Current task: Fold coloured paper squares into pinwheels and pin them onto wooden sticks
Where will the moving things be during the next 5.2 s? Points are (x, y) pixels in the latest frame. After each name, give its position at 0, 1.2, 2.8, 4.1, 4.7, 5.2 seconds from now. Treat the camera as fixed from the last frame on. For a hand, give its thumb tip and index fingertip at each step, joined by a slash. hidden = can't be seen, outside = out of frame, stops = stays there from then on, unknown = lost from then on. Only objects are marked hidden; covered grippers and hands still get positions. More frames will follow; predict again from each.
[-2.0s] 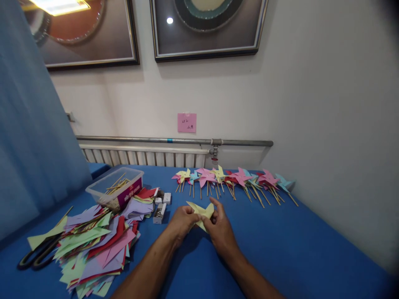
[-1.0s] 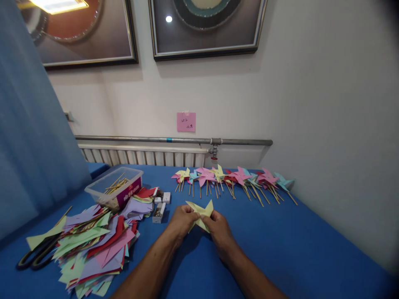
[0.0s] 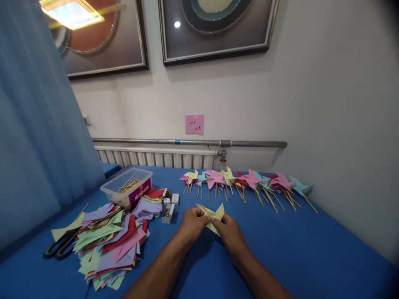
left hand: (213, 218)/(207, 220) (157, 193)/(158, 197) (181, 204)/(178, 209) (166, 215)/(169, 217) (165, 206)/(165, 209) (159, 212)/(162, 212)

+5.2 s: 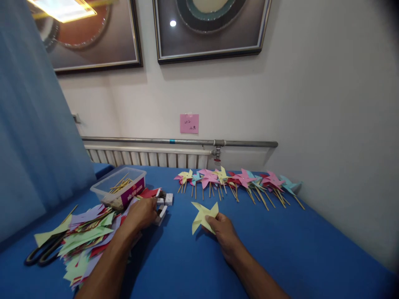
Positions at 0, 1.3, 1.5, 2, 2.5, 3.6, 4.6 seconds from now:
left hand: (152, 212)/(154, 212) (191, 219)/(192, 221) (187, 219)/(192, 221) (181, 228)/(186, 231) (182, 229)/(183, 233) (180, 226)/(184, 228) (198, 220)/(195, 224)

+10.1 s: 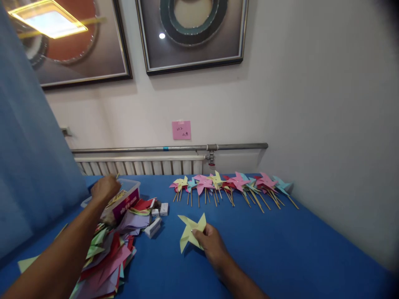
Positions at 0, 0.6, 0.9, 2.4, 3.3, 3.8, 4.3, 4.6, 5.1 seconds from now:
yellow paper pinwheel: (192, 230) (196, 226) (198, 226) (200, 225) (202, 224) stops
wooden stick: (117, 177) (177, 210) (184, 225) (190, 230) hidden hidden hidden hidden hidden
left hand: (120, 182)/(120, 182) (173, 215)/(176, 219) (179, 229)/(181, 232) (187, 232)/(190, 237) stops
right hand: (191, 229)/(189, 226) (195, 224)/(196, 218) (196, 223)/(198, 219) stops

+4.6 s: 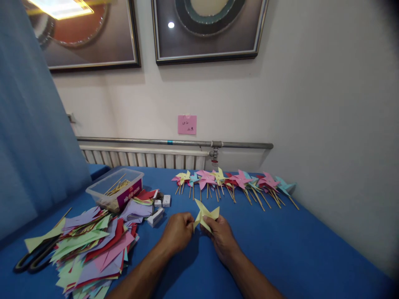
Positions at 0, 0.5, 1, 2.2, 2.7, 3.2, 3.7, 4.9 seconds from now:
yellow paper pinwheel: (206, 214) (205, 214) (204, 214) (205, 215) (205, 214) (193, 199) (194, 195) (190, 196)
wooden stick: hidden hidden hidden hidden (190, 242) (192, 228) (195, 218) (194, 222)
left hand: (189, 226)/(194, 229) (191, 226)/(194, 230) (192, 224)/(194, 229) (191, 226)/(194, 230) (195, 232)/(194, 235) (195, 219)/(191, 220) (192, 216)/(191, 216) (193, 210)/(188, 217)
right hand: (202, 214)/(202, 213) (202, 214)/(204, 213) (203, 213)/(204, 212) (201, 214)/(204, 212) (203, 213)/(204, 210) (208, 208)/(210, 213) (193, 226)/(196, 228) (192, 228)/(195, 230)

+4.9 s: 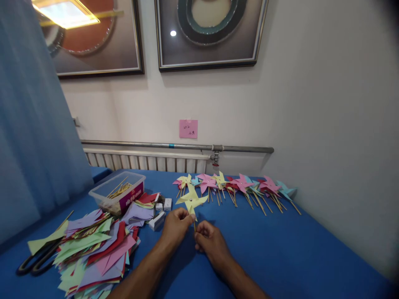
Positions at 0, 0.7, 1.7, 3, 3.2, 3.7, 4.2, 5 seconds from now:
yellow paper pinwheel: (191, 200) (192, 201) (192, 199) (193, 200) (191, 201) (192, 201) (192, 201) (202, 192)
wooden stick: (195, 226) (194, 224) (194, 223) (194, 223) (193, 224) (193, 224) (194, 223) (203, 215)
left hand: (194, 213)/(189, 221) (189, 213)/(186, 219) (190, 211)/(188, 217) (185, 210)/(183, 216) (178, 204)/(178, 209) (194, 215)/(191, 223) (184, 211)/(184, 217) (186, 210)/(185, 215)
right hand: (193, 232)/(196, 234) (194, 233)/(196, 234) (194, 231)/(195, 231) (193, 232)/(195, 233) (193, 233)/(195, 233) (194, 233)/(197, 235) (194, 234)/(195, 234) (202, 223)/(203, 224)

